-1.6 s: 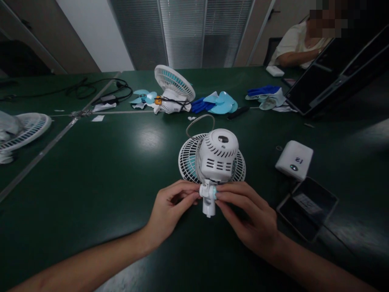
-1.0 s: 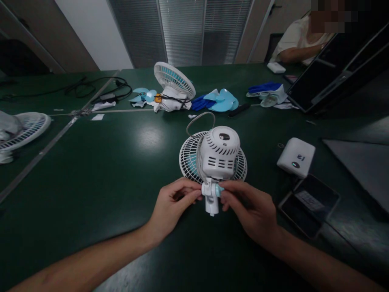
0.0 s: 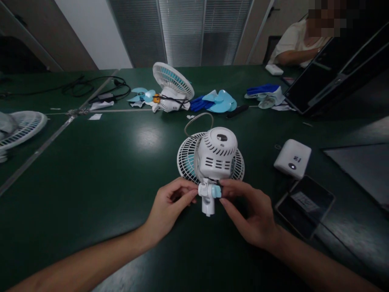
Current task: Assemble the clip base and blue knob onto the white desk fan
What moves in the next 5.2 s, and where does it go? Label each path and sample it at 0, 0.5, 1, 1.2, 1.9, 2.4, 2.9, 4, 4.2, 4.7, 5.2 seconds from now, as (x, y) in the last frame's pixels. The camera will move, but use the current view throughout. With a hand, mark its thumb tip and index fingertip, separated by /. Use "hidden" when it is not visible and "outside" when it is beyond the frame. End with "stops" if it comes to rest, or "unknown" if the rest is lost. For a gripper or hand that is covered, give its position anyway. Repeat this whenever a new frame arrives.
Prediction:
right hand: (225, 200)/(222, 185) (221, 197)/(219, 193) (231, 211)/(217, 202) (232, 202)/(219, 190) (232, 199)/(221, 189) (234, 200)/(221, 190) (228, 200)/(217, 191) (226, 200)/(215, 195) (222, 195)/(219, 191) (223, 197)/(217, 190) (225, 199)/(218, 192)

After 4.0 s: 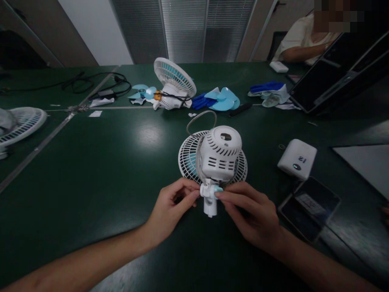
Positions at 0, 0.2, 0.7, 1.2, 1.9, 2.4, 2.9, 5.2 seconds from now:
white desk fan: (216, 154) (217, 154) (216, 155) (217, 156) (217, 156) (217, 157) (217, 157) (116, 124)
white clip base connector: (209, 200) (209, 200) (207, 200) (208, 201) (208, 201) (207, 201) (206, 200) (85, 145)
left hand: (201, 193)/(203, 192) (200, 192)/(202, 192) (200, 192)/(201, 191) (200, 192)/(203, 193) (199, 192)/(202, 193) (198, 192)/(201, 194) (199, 192)/(201, 193) (96, 138)/(91, 132)

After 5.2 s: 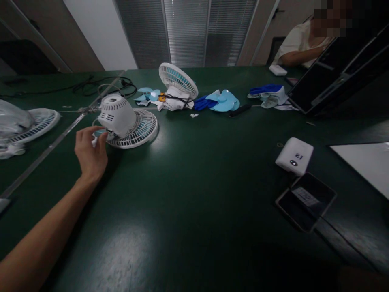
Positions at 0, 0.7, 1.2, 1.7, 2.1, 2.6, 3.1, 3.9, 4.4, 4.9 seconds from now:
white desk fan: (125, 122) (125, 122) (124, 123) (159, 129) (211, 146) (216, 145) stops
white clip base connector: (97, 140) (103, 142) (106, 143) (146, 148) (196, 168) (195, 184) (201, 184) (200, 172) (198, 171) (203, 175)
blue knob: hidden (109, 138) (130, 154) (143, 185) (163, 182) (191, 177) (224, 171) (220, 172) (212, 171) (209, 169)
left hand: (108, 134)/(103, 129) (118, 143)/(114, 128) (111, 139)/(108, 141) (151, 151)/(148, 152) (201, 170)/(201, 170) (200, 189)/(200, 179) (204, 186)/(190, 167) (202, 171)/(194, 159) (198, 171)/(199, 164) (200, 172)/(205, 164)

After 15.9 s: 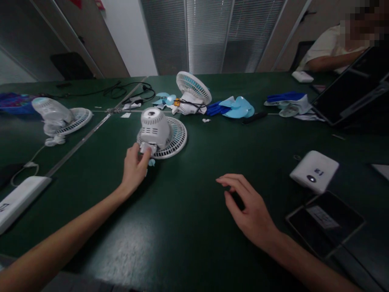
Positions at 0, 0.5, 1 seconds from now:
white desk fan: (160, 133) (235, 160) (235, 159)
white clip base connector: (145, 151) (207, 176) (192, 191)
blue knob: (151, 163) (176, 177) (203, 192)
left hand: (150, 150)/(147, 154) (215, 175)/(215, 176) (199, 196)/(200, 188)
right hand: (229, 192)/(218, 181) (215, 200)/(212, 189) (209, 198)/(209, 186)

